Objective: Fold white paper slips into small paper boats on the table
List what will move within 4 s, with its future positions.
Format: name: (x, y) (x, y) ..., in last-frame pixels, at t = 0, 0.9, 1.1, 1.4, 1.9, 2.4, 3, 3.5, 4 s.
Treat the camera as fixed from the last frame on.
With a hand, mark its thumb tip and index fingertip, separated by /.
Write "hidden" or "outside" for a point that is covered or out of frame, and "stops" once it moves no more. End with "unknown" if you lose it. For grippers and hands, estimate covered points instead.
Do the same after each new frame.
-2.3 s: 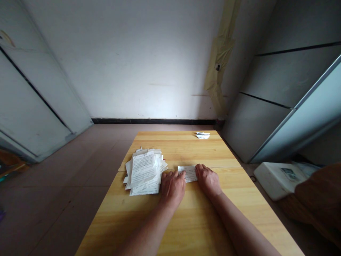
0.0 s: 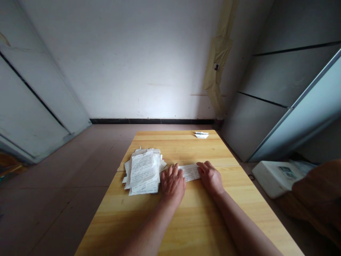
left hand: (182, 178)/(182, 173) (181, 177)/(182, 173) (181, 177)/(181, 174) (184, 180)/(188, 182) (174, 189)/(180, 183) (181, 176)/(186, 167) (182, 177)/(187, 168) (179, 176)/(187, 168) (184, 177)/(184, 178)
right hand: (199, 167)/(196, 167) (202, 180)/(199, 183) (191, 179)/(189, 180) (189, 179)/(188, 182) (192, 179)/(189, 182) (190, 182)/(187, 180) (192, 179)/(191, 167) (197, 169)/(194, 162) (190, 172)/(188, 167)

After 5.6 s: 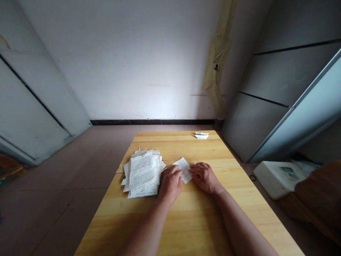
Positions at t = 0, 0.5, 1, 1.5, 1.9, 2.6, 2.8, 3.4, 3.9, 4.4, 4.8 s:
left hand: (179, 177)/(184, 172) (185, 182)/(185, 171) (184, 178)/(185, 168) (185, 182)/(184, 176) (182, 181)/(186, 182) (180, 179)/(181, 182) (179, 179)/(180, 181) (180, 178)/(187, 175) stops
right hand: (194, 175)/(188, 172) (190, 183)/(187, 172) (189, 179)/(185, 173) (191, 175)/(191, 177) (193, 171)/(191, 172) (189, 167)/(189, 169) (189, 167)/(189, 169) (188, 167)/(189, 169) (195, 165)/(193, 164) (189, 180)/(187, 182) (193, 180)/(192, 183)

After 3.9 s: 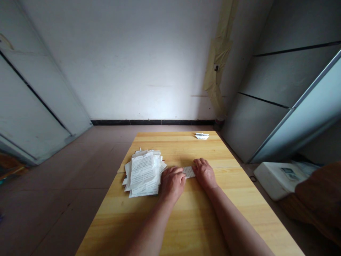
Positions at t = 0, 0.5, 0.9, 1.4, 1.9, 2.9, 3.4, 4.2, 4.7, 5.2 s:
left hand: (184, 176)/(188, 178) (182, 175)/(186, 178) (182, 176)/(186, 176) (180, 178)/(186, 174) (180, 178)/(185, 165) (182, 180)/(187, 161) (180, 181)/(186, 161) (183, 181)/(193, 182) (184, 182)/(191, 185) (183, 184)/(189, 187)
right hand: (195, 165)/(193, 164) (190, 180)/(187, 182) (193, 180)/(192, 183) (201, 177)/(199, 183) (195, 176)/(190, 163) (195, 179)/(187, 167) (196, 175)/(192, 176) (203, 185)/(196, 183) (200, 185)/(199, 186) (201, 177)/(200, 182)

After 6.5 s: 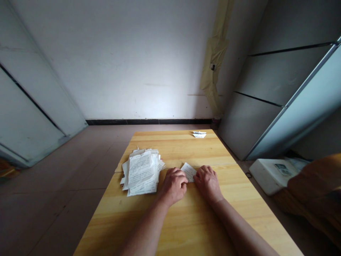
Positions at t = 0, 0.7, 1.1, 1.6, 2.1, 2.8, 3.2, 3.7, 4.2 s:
right hand: (197, 175)/(197, 178) (197, 175)/(197, 178) (198, 175)/(197, 175) (203, 174)/(201, 175) (200, 179)/(197, 174) (198, 178)/(197, 171) (208, 176)/(201, 170) (196, 179)/(190, 179) (197, 176)/(191, 177)

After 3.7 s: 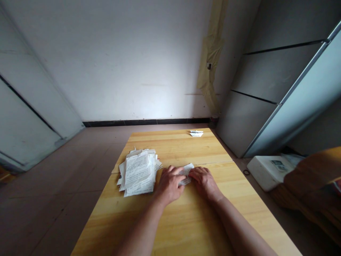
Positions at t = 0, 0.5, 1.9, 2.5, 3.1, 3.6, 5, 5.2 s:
left hand: (182, 185)/(188, 181) (177, 182)/(185, 179) (180, 184)/(185, 179) (177, 178)/(184, 179) (181, 179)/(185, 182) (184, 179)/(185, 184) (180, 177)/(181, 179) (181, 177)/(182, 179)
right hand: (193, 177)/(187, 178) (194, 175)/(188, 176) (188, 180)/(187, 179) (188, 179)/(187, 179) (189, 182)/(186, 177) (192, 181)/(190, 180) (194, 176)/(190, 172) (196, 177)/(190, 172)

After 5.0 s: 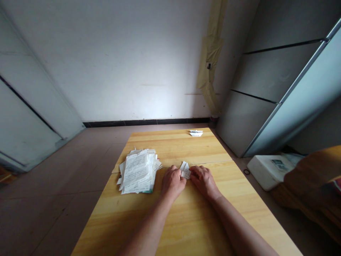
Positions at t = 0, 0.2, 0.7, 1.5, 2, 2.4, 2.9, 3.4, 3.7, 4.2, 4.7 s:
left hand: (180, 177)/(181, 179) (181, 176)/(181, 179) (181, 177)/(181, 178) (179, 177)/(181, 179) (179, 175)/(181, 178) (179, 176)/(181, 177) (180, 177)/(186, 170) (181, 177)/(185, 171) stops
right hand: (194, 175)/(189, 171) (196, 176)/(190, 171) (194, 174)/(189, 170) (193, 174)/(188, 172) (193, 175)/(188, 171) (189, 178)/(186, 178) (188, 180)/(187, 181) (187, 181)/(183, 178) (185, 187)/(182, 176) (186, 185)/(183, 177) (193, 183)/(189, 178)

